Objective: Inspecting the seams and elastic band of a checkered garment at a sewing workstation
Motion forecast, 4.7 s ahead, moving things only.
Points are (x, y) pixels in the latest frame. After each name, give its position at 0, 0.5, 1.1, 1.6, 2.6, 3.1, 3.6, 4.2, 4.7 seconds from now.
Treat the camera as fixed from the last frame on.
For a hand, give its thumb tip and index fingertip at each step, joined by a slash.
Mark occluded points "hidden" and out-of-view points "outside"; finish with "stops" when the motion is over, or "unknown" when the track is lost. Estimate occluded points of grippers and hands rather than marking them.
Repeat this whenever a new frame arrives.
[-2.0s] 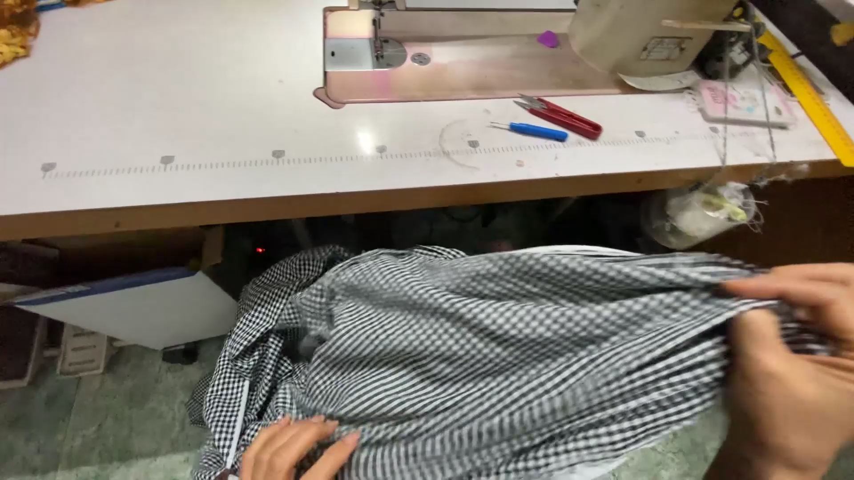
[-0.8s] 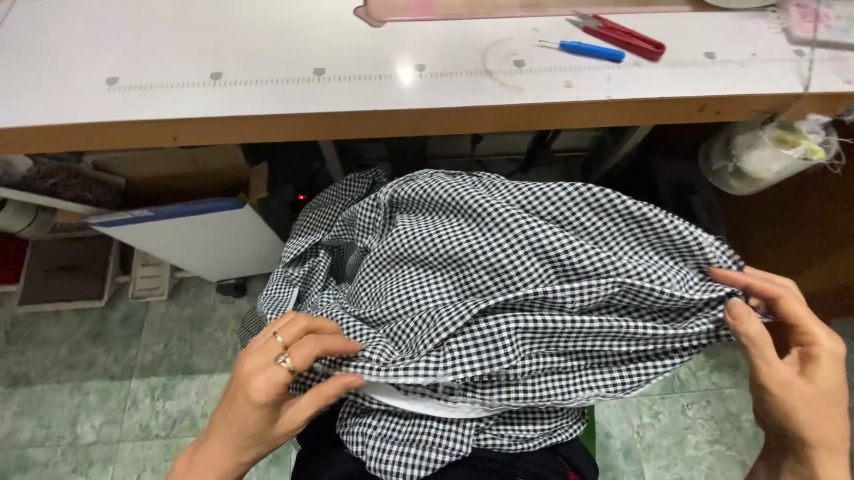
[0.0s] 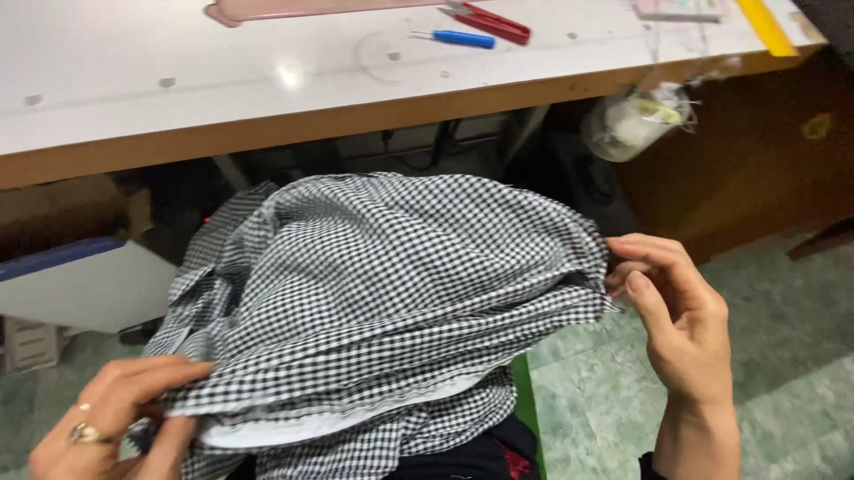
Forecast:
black-and-white checkered garment: (374, 309) (381, 305) (385, 308) (383, 309) (384, 305) (386, 306) (388, 306) (382, 297) (356, 307)
left hand: (186, 406)/(208, 370) (202, 414)/(217, 364) (195, 416)/(221, 374) (190, 409)/(221, 377) (201, 397)/(225, 370) (199, 395)/(228, 371) (233, 410)/(238, 377) (243, 424)/(232, 383) (264, 404)/(261, 359)
right hand: (634, 272)/(615, 251) (640, 312)/(600, 291) (608, 309)/(590, 301) (602, 315)/(597, 277) (603, 308)/(595, 305) (603, 300)/(613, 303) (609, 296)/(610, 268) (627, 276)/(615, 248) unknown

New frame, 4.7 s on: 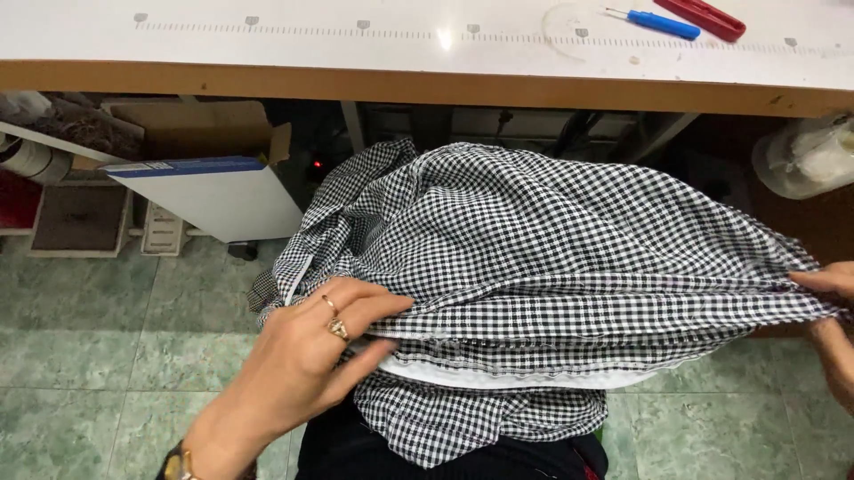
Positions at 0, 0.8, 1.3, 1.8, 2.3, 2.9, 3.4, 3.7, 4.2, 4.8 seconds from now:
black-and-white checkered garment: (496, 277) (497, 279) (497, 281) (500, 283) (509, 283) (519, 285) stops
left hand: (391, 341)/(401, 300) (388, 334)/(429, 312) (388, 315)/(417, 310) (405, 327)/(430, 312) (397, 299)/(409, 291) (386, 287)/(391, 284) (379, 299)/(386, 294) (381, 310)/(390, 305) (374, 332)/(397, 327) (372, 339)/(391, 339)

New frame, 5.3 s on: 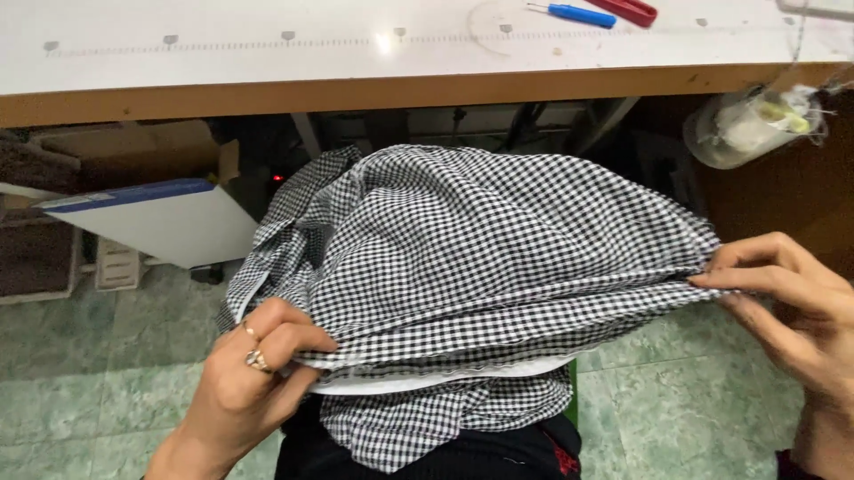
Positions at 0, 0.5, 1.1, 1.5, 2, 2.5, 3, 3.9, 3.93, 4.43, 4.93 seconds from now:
black-and-white checkered garment: (447, 280) (448, 282) (451, 278) (456, 279) (458, 279) (465, 276) (452, 284) (446, 278) (447, 278) (444, 283) (458, 282)
left hand: (307, 352)/(324, 344) (313, 351)/(325, 348) (312, 340)/(322, 330) (314, 327)/(321, 318) (310, 323)/(318, 312) (312, 325)/(318, 322) (299, 363)/(317, 341) (297, 337)/(290, 373) (298, 339)/(291, 374) (326, 351)/(346, 330) (304, 326)/(311, 318)
right hand: (717, 294)/(699, 275) (702, 295)/(689, 284) (689, 298)/(692, 258) (689, 303)/(683, 258) (699, 292)/(686, 262) (702, 285)/(693, 263) (698, 290)/(693, 268) (694, 286)/(691, 266) (694, 286)/(691, 266) (709, 286)/(694, 271) (699, 273)/(691, 261)

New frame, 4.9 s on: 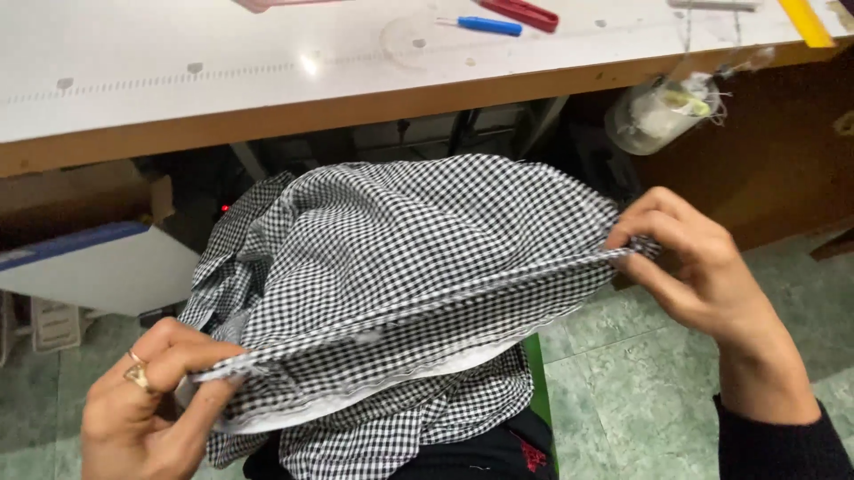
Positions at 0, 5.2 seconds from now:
black-and-white checkered garment: (394, 296) (320, 287)
left hand: (239, 364)/(246, 355) (217, 383)/(229, 390)

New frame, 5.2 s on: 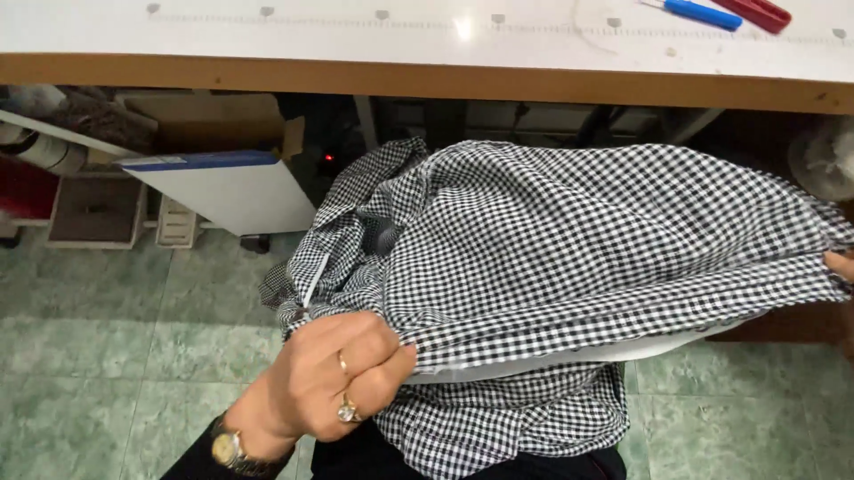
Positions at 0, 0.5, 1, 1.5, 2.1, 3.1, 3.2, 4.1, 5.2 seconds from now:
black-and-white checkered garment: (520, 280) (501, 286) (509, 291) (511, 300) (525, 297) (542, 300) (538, 297) (596, 287) (603, 279)
left hand: (402, 349)/(408, 358) (359, 309)/(373, 331) (361, 329)/(354, 330) (397, 350)/(402, 310) (347, 323)/(363, 305) (379, 299)/(403, 278) (391, 305)/(407, 286) (569, 277)/(562, 255) (606, 294)/(596, 242)

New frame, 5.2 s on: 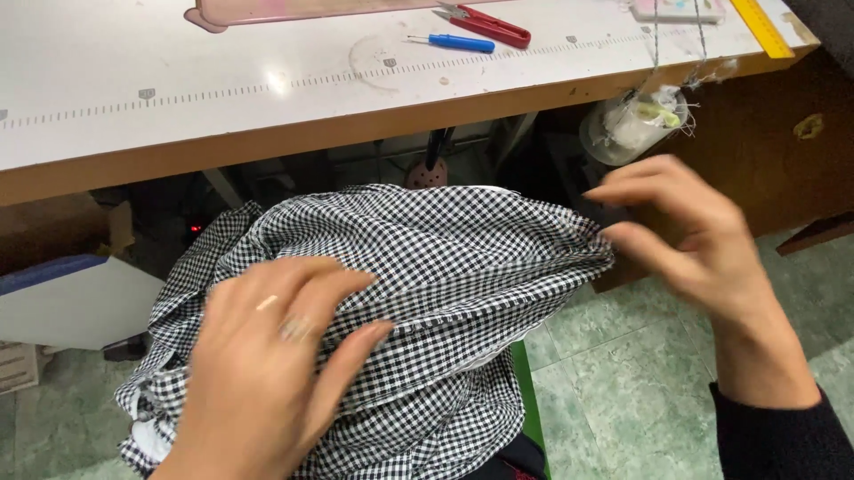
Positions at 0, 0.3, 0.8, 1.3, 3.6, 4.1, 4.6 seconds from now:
black-and-white checkered garment: (380, 320) (362, 329) (361, 329) (356, 329) (374, 297) (355, 301) (387, 327)
left hand: (387, 333)/(365, 287) (318, 433)/(310, 385) (199, 430)/(222, 368) (155, 406)/(194, 364) (190, 337)/(172, 323) (293, 313)/(259, 244) (478, 198)/(441, 219)
right hand: (607, 233)/(596, 204) (613, 286)/(620, 245) (554, 289)/(598, 224) (573, 268)/(598, 207) (570, 230)/(556, 244) (552, 207)/(548, 243) (560, 257)/(554, 253)

